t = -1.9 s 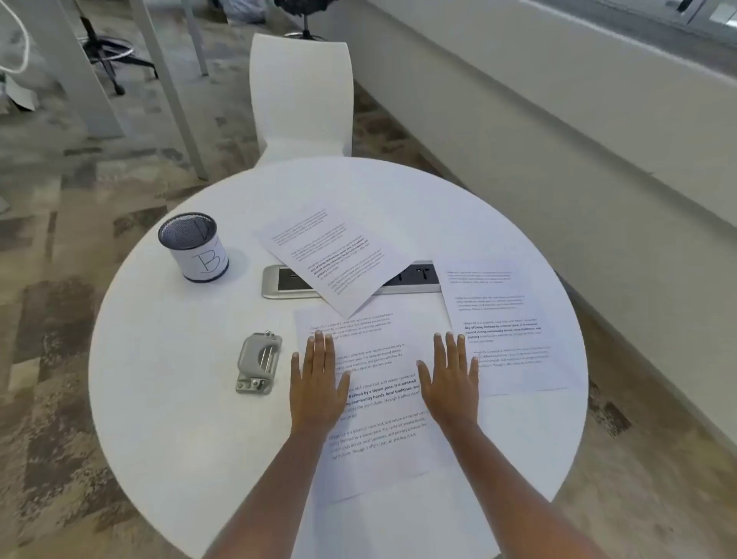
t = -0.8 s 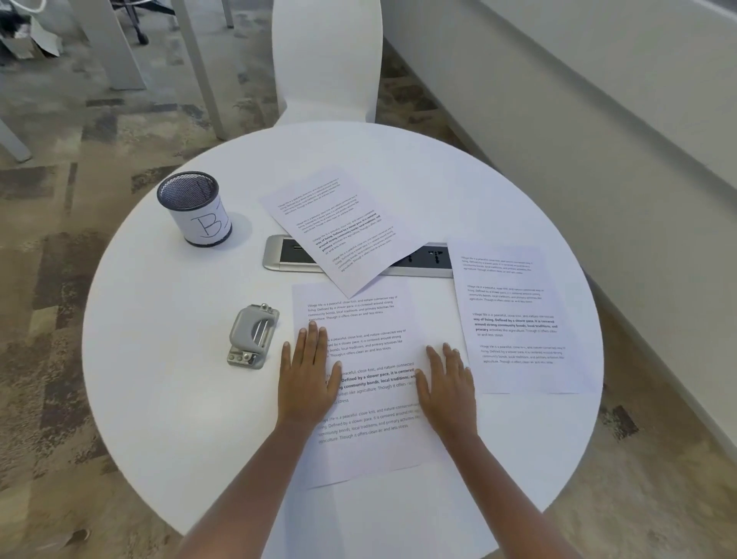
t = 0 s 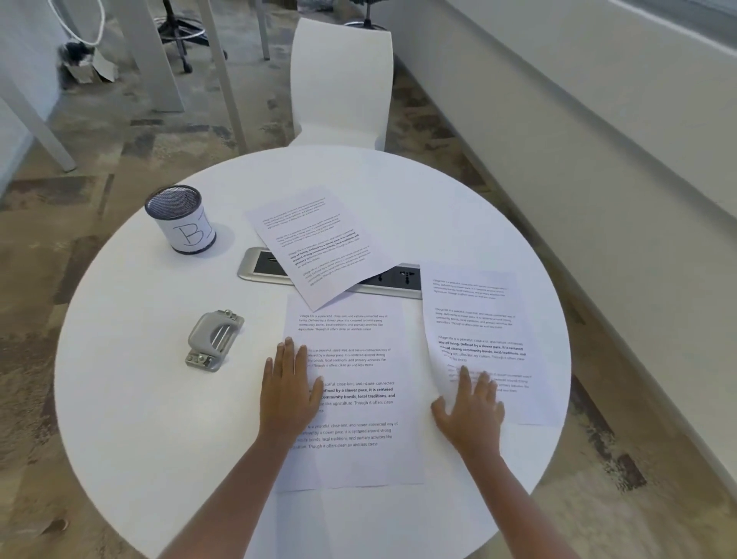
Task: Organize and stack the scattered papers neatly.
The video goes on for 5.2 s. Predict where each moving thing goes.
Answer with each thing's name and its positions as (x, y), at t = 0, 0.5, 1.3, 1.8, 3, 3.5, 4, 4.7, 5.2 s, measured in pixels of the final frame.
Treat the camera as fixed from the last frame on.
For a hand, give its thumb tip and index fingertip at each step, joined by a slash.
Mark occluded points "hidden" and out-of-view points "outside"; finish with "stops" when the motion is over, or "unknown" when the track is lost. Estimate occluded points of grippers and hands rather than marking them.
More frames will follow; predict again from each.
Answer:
printed paper sheet: (319, 246) (319, 246) (319, 246) (319, 246) (315, 232) (349, 270) (362, 329) stops
printed paper sheet: (484, 340) (432, 341) (406, 360) (376, 357) (376, 358) (373, 369) (381, 428) (384, 442) (376, 440)
printed paper sheet: (349, 386) (355, 389) (329, 409) (305, 338) (378, 481) stops
left hand: (315, 393)/(299, 367) (332, 381)/(310, 356) (334, 368)/(302, 342) (313, 352)/(294, 339) (294, 263)/(295, 261) (297, 310)/(297, 295) (304, 378)/(294, 362) (320, 383)/(310, 387) (329, 372)/(325, 373)
right hand: (441, 399)/(467, 367) (409, 416)/(419, 380) (414, 385)/(425, 358) (402, 393)/(438, 363) (411, 403)/(442, 362) (411, 406)/(442, 363) (443, 377)/(464, 375) (411, 388)/(437, 381) (414, 397)/(443, 379)

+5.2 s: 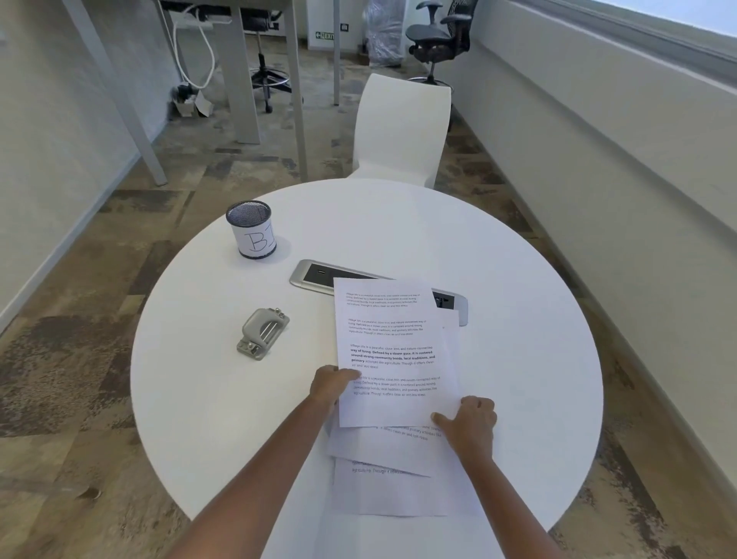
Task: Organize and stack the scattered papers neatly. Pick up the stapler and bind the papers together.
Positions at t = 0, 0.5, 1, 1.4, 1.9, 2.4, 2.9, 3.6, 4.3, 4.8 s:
printed paper sheet: (394, 349) (403, 335) (393, 360) (413, 258) (403, 303) (405, 315) (389, 323) (394, 385) (397, 304) (393, 320)
printed paper sheet: (397, 492) (396, 483) (381, 506) hidden hidden hidden hidden hidden hidden hidden
left hand: (359, 376)/(355, 377) (354, 365)/(357, 345) (344, 379)/(354, 363) (349, 298)/(351, 281) (350, 283)/(355, 270) (348, 312)/(355, 302) (351, 327)/(354, 315) (306, 380)/(309, 371) (308, 310)/(311, 302) (307, 312)/(312, 304)
right hand: (435, 414)/(466, 403) (456, 391)/(474, 389) (446, 386)/(443, 377) (466, 309)/(469, 302) (452, 311)/(461, 292) (447, 358)/(443, 355) (452, 395)/(467, 386) (457, 421)/(457, 412) (462, 351)/(467, 336) (459, 358)/(463, 348)

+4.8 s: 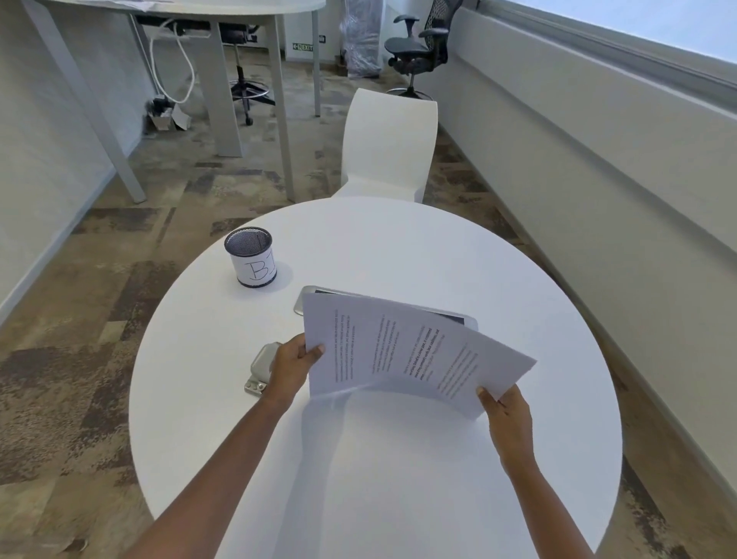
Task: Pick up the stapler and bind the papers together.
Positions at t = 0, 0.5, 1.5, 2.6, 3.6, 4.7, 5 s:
printed paper sheet: (409, 350) (410, 353) (424, 327) (394, 339) (412, 384) (394, 337) (405, 353)
left hand: (321, 347)/(324, 338) (345, 377)/(348, 366) (346, 341)/(356, 330) (337, 346)/(342, 332) (317, 367)/(319, 357) (323, 359)/(326, 352) (343, 381)/(348, 374)
right hand: (482, 389)/(484, 377) (445, 409)/(434, 418) (467, 379)/(460, 367) (465, 409)/(461, 415) (489, 417)/(485, 407) (459, 406)/(451, 423) (441, 383)/(425, 380)

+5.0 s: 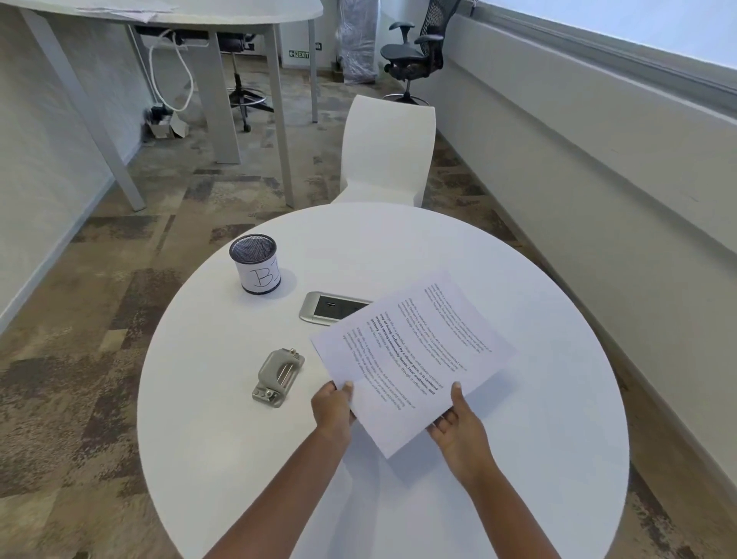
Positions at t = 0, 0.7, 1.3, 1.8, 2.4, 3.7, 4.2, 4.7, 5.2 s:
printed paper sheet: (412, 357) (429, 398) (432, 407) (387, 399) (396, 393) (383, 393) stops
gray metal hole punch: (278, 376) (278, 376) (275, 375) (302, 362) (315, 359) (322, 361) stops
left hand: (351, 386)/(356, 380) (307, 383)/(313, 368) (274, 371)/(258, 373) (300, 358)/(292, 359) (312, 354)/(311, 359) (321, 358)/(319, 363) (322, 363)/(318, 368) (321, 361)/(317, 363) (317, 368)/(323, 363)
right hand: (449, 387)/(433, 384) (465, 441)/(461, 427) (471, 447)/(465, 441) (434, 428)/(427, 420) (449, 417)/(443, 405) (436, 415)/(431, 401) (435, 420)/(429, 406) stops

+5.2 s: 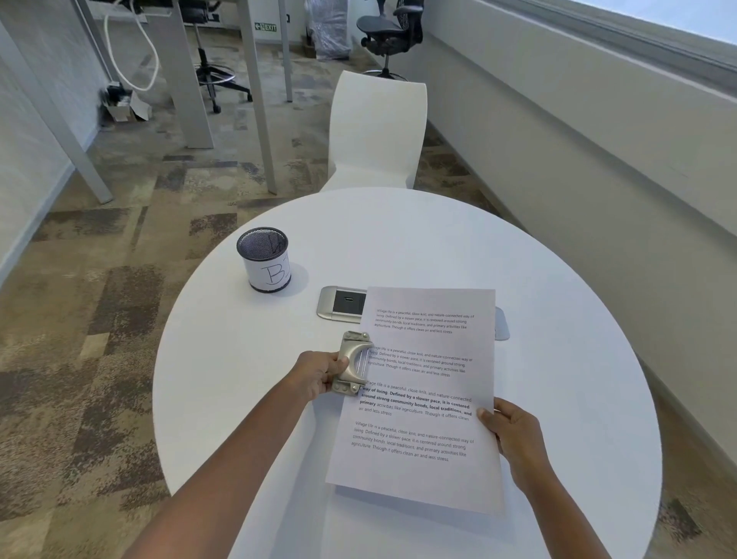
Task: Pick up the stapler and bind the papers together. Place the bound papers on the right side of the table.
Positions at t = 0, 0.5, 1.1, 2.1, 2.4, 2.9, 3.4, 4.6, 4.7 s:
printed paper sheet: (421, 390) (422, 395) (436, 400) (452, 406) (455, 407) (459, 409) (478, 400) (548, 402) (554, 410)
gray metal hole punch: (352, 362) (357, 363) (349, 362) (314, 360) (314, 360) (322, 348) (313, 362) stops
left hand: (348, 369)/(351, 363) (356, 361)/(354, 364) (347, 359)/(343, 361) (316, 356)/(310, 363) (313, 361)/(301, 365) (323, 346)/(314, 325) (406, 376)/(407, 378) (473, 395)/(477, 393) (481, 403)/(480, 391)
right hand: (479, 414)/(471, 402) (480, 418)/(472, 406) (493, 422)/(486, 410) (509, 434)/(503, 422) (511, 433)/(507, 420) (516, 434)/(510, 421) (539, 424)/(533, 414) (620, 422)/(609, 413) (624, 424)/(615, 416)

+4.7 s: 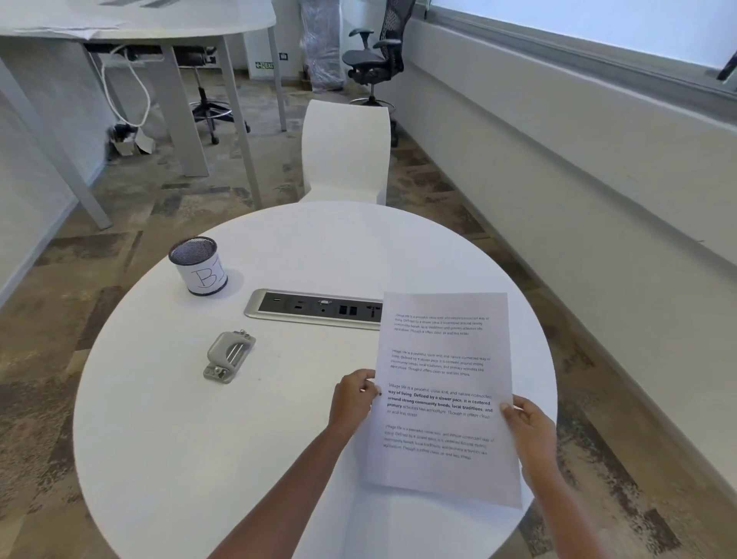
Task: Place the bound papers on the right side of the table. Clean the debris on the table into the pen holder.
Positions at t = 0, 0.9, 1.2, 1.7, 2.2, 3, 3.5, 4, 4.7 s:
printed paper sheet: (443, 394) (456, 411) (456, 411) (458, 401) stops
left hand: (372, 387)/(377, 377) (401, 406)/(403, 392) (399, 409)/(404, 389) (342, 406)/(349, 383) (227, 376)/(236, 354) (183, 347)/(185, 343) (183, 343)/(188, 341) (187, 338)/(193, 329) (191, 344)/(195, 327)
right hand: (504, 405)/(499, 399) (510, 428)/(515, 406) (512, 431)/(510, 413) (470, 418)/(458, 405) (344, 385)/(337, 381) (283, 352)/(287, 356) (284, 349)/(290, 355) (264, 282)/(256, 289) (226, 247)/(219, 249)

